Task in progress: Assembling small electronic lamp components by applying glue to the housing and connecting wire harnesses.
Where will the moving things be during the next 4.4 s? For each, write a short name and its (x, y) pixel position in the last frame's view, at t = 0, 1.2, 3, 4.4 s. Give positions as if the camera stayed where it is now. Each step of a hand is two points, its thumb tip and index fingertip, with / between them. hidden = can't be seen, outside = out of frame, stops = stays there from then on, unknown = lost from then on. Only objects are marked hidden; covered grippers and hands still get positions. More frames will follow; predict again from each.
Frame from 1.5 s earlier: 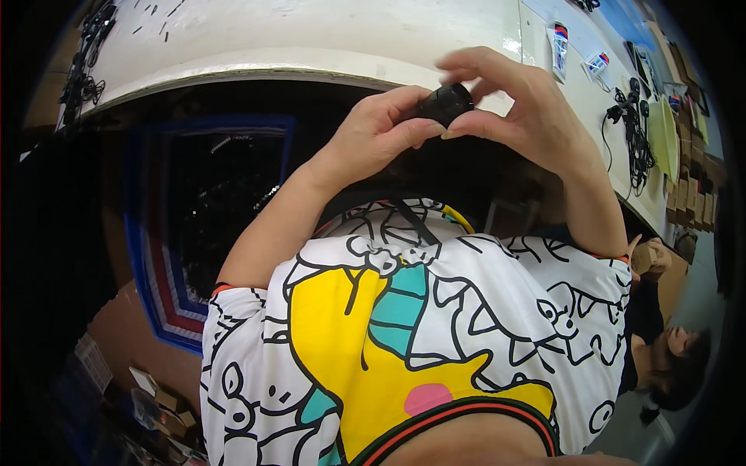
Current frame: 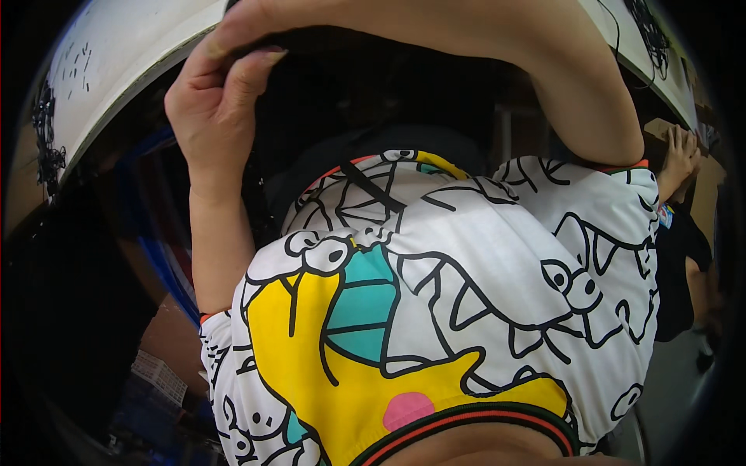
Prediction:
left hand: (273, 51)/(264, 28) (159, 128)/(179, 88) (325, 178)/(322, 164) (272, 229)/(274, 229)
right hand: (280, 28)/outside (296, 139)/(289, 130) outside (128, 94)/(103, 101)

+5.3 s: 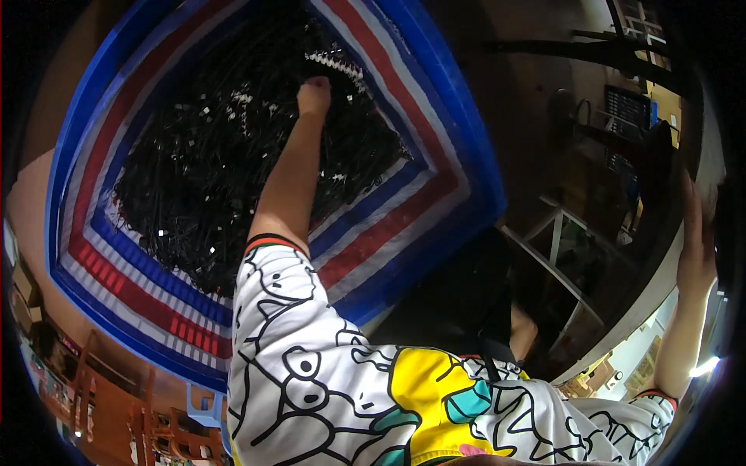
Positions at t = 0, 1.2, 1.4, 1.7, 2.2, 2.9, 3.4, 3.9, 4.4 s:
bundle of black socket cables with white connector strip: (335, 64) (335, 64) (335, 64) (335, 70) (321, 66) (292, 75) (290, 71) (289, 79) (289, 90)
left hand: (325, 80)/(321, 79) (281, 66)/(280, 69) (306, 58)/(286, 58) (314, 57)/(297, 58) (299, 40)/(302, 45) (279, 49)/(280, 62) (284, 57)/(275, 60) (308, 62)/(270, 53) (283, 58)/(269, 55)
right hand: (695, 204)/(691, 174) (699, 233)/(696, 208) (703, 242)/(699, 217) (704, 253)/(701, 227) (700, 253)/(698, 227) (696, 250)/(695, 225) (699, 262)/(699, 238) unknown

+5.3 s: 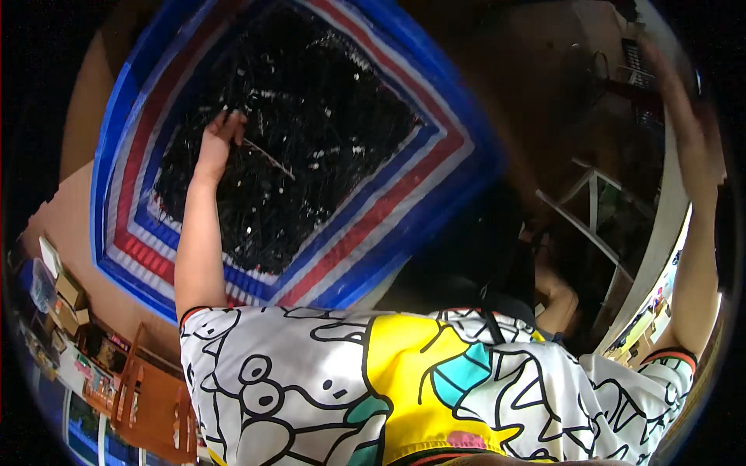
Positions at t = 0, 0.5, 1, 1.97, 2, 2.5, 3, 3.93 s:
bundle of black socket cables with white connector strip: (259, 146) (262, 149) (275, 148) (296, 140) (297, 141) (294, 182) (278, 163) (223, 303)
left hand: (240, 112)/(247, 121) (249, 114)/(252, 124) (271, 112)/(270, 124) (285, 115)/(288, 125) (286, 115)/(289, 125) (290, 144)/(304, 150) (277, 132)/(285, 135) (200, 291)/(205, 284)
right hand: (637, 81)/(618, 36) (604, 105)/(584, 44) (580, 123)/(561, 58) (306, 127)/(306, 142) (308, 128)/(309, 142) (303, 184)/(304, 185) (351, 184)/(354, 178) (464, 228)/(459, 214)

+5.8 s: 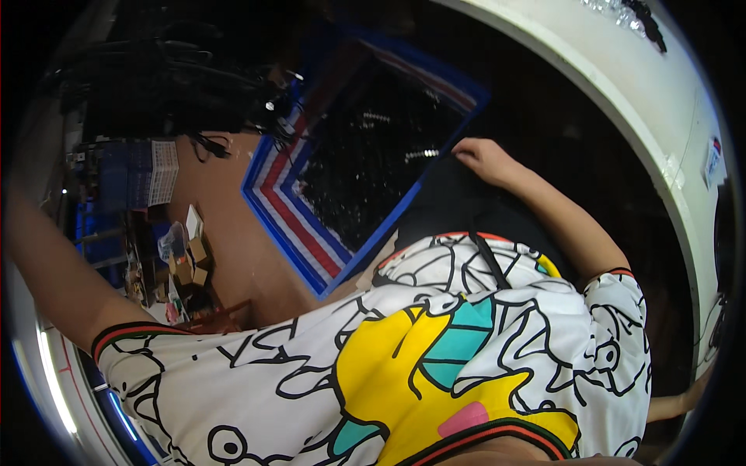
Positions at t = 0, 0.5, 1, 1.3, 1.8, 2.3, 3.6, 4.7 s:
right hand: (460, 158)/(456, 152) (269, 177)/(239, 134) unknown

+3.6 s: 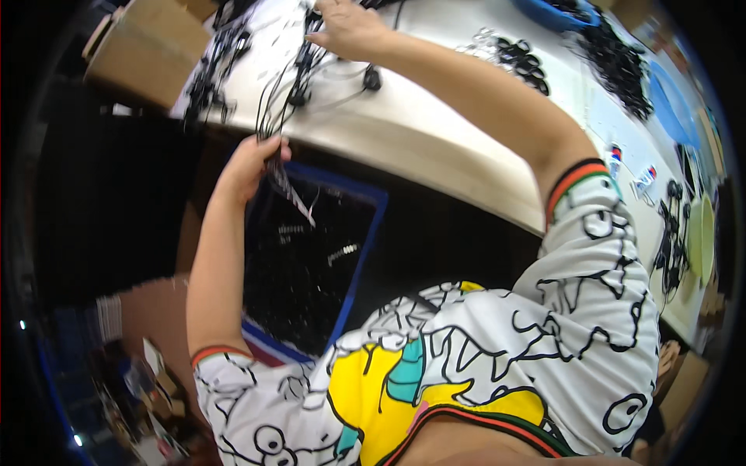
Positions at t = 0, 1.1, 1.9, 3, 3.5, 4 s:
bundle of black socket cables with white connector strip: (305, 72) (309, 69) (348, 33) (376, 28) (386, 31) (383, 18)
left hand: (280, 135)/(286, 142) (240, 129)/(235, 120) (289, 53)/(298, 60) (289, 45)/(297, 49) (326, 41)/(334, 46) (298, 43)/(303, 50)
right hand: (321, 35)/(330, 15) (342, 117)/(343, 133) (381, 56)/(383, 62) (404, 63)/(403, 67) (435, 62)/(430, 67) (396, 46)/(397, 47)

